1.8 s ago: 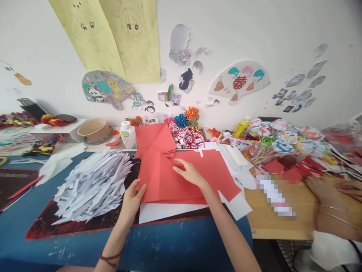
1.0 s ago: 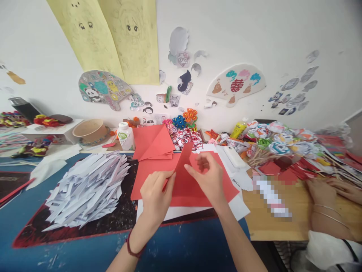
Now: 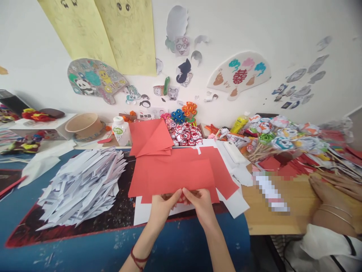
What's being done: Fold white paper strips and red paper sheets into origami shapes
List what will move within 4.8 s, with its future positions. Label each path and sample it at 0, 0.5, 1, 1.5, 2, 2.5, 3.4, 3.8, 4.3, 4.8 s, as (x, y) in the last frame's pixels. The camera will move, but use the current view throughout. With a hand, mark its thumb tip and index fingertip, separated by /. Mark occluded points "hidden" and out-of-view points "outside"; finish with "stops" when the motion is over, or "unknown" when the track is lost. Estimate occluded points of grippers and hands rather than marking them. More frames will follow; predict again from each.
red paper sheet with diagonal fold: (181, 175) (183, 174) (184, 176) (183, 178) (182, 180) (185, 179) (194, 187) (175, 161) (186, 193) (186, 186)
left hand: (183, 189)/(180, 197) (172, 188)/(166, 203) (187, 189)/(183, 196) (162, 190)/(157, 198) (170, 187)/(166, 198) (169, 187)/(164, 198) (178, 180)/(172, 180) (150, 168)/(151, 165) (163, 167)/(162, 157) (172, 158)/(174, 157)
right hand: (184, 188)/(183, 195) (194, 187)/(197, 201) (193, 183)/(196, 191) (192, 185)/(197, 191) (180, 190)/(189, 194) (203, 190)/(214, 193) unknown

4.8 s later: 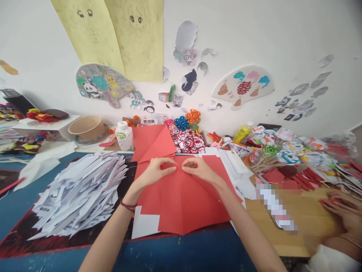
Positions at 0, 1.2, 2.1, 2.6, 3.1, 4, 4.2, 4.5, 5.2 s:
red paper sheet with diagonal fold: (189, 198) (191, 196) (190, 202) (189, 205) (188, 206) (192, 206) (193, 206) (175, 204) (196, 218)
red paper strip: hidden hidden hidden hidden hidden (161, 209) (162, 207) (195, 202) (227, 191)
left hand: (176, 167)/(177, 166) (175, 162)/(173, 164) (166, 176)/(158, 184) (165, 188)/(155, 199) (160, 202)/(152, 214) (151, 219)/(143, 230) (153, 217)/(143, 229) (184, 224)/(179, 221) (185, 239)/(186, 230)
right hand: (182, 169)/(182, 169) (182, 160)/(182, 165) (183, 168)/(184, 170) (183, 175)/(184, 180) (183, 181)/(183, 185) (184, 181)/(183, 184) (181, 181)/(180, 184) (201, 196)/(197, 193) (234, 189)/(235, 184)

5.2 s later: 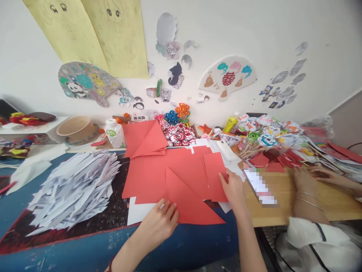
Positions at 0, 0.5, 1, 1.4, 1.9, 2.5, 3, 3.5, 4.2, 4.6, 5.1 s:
red paper sheet with diagonal fold: (187, 202) (170, 182) (173, 181) (176, 181) (154, 135) (148, 129) stops
red paper strip: (215, 176) (206, 173) stops
red paper sheet: hidden hidden hidden hidden (167, 177) (173, 177) (176, 174) (180, 186) (172, 175) (177, 178) (177, 178)
left hand: (176, 220)/(177, 213) (166, 195)/(165, 204) (182, 195)/(181, 196) (171, 187)/(170, 193) (124, 130)/(124, 130) (169, 194)/(167, 176) (162, 197)/(166, 194) (169, 213)/(173, 204) (162, 187)/(168, 183) (186, 177)/(194, 170) (187, 178)/(194, 169)
right hand: (221, 174)/(222, 170) (204, 194)/(205, 182) (175, 206)/(184, 183) (183, 191)/(183, 182) unknown

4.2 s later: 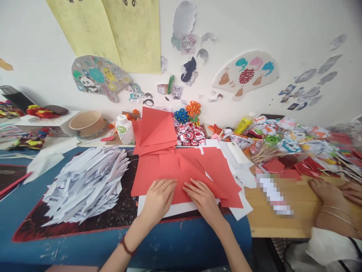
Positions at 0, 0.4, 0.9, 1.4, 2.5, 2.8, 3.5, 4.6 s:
red paper sheet: (184, 178) (188, 181) (188, 180) (188, 180) (191, 179) (192, 179) (189, 179) (189, 180)
left hand: (173, 189)/(179, 185) (197, 179)/(206, 173) (198, 180)/(205, 171) unknown
right hand: (191, 194)/(182, 188) (198, 197)/(188, 191) (214, 201)/(203, 192) (215, 201)/(203, 193) (232, 207)/(231, 193) (229, 208)/(229, 193) (223, 204)/(224, 191) (207, 192)/(218, 185)

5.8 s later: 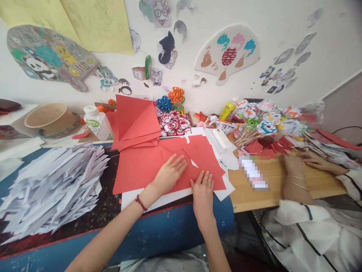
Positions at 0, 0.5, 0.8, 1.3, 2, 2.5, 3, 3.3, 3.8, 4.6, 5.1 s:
red paper sheet: (171, 169) (170, 169) (170, 171) (170, 172) (170, 171) (171, 172) (171, 173) (171, 173) (151, 156) (156, 168) (154, 164)
left hand: (179, 171)/(186, 163) (182, 170)/(190, 162) (159, 156)/(166, 148) (160, 157)/(165, 148) (159, 157)/(164, 148) (166, 176)/(167, 165) (165, 175)/(166, 165) (162, 171)/(163, 163) (145, 167)/(134, 156) (143, 185)/(150, 175) (139, 184)/(143, 183)
right hand: (195, 181)/(204, 172) (194, 180)/(205, 173) (193, 180)/(205, 173) (176, 168)/(176, 158) (203, 185)/(208, 175) (178, 188)/(183, 168) (173, 182)/(173, 167) (168, 160)/(172, 153) (165, 144)/(168, 141) (170, 199)/(163, 176) (176, 188)/(172, 179)

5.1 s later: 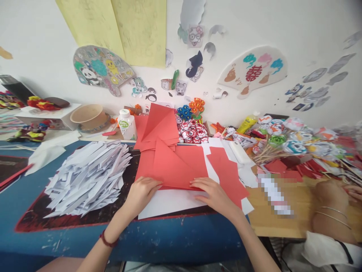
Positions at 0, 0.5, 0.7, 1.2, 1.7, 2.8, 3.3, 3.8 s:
left hand: (159, 185)/(161, 184) (167, 178)/(175, 167) (177, 186)/(182, 176) (179, 187)/(181, 174) (178, 189)/(182, 176) stops
right hand: (194, 195)/(190, 185) (193, 165)/(194, 169) (193, 164)/(191, 162) (183, 190)/(182, 174) (183, 190)/(182, 175) (196, 190)/(194, 176) (194, 189)/(194, 176) (189, 189)/(187, 177)

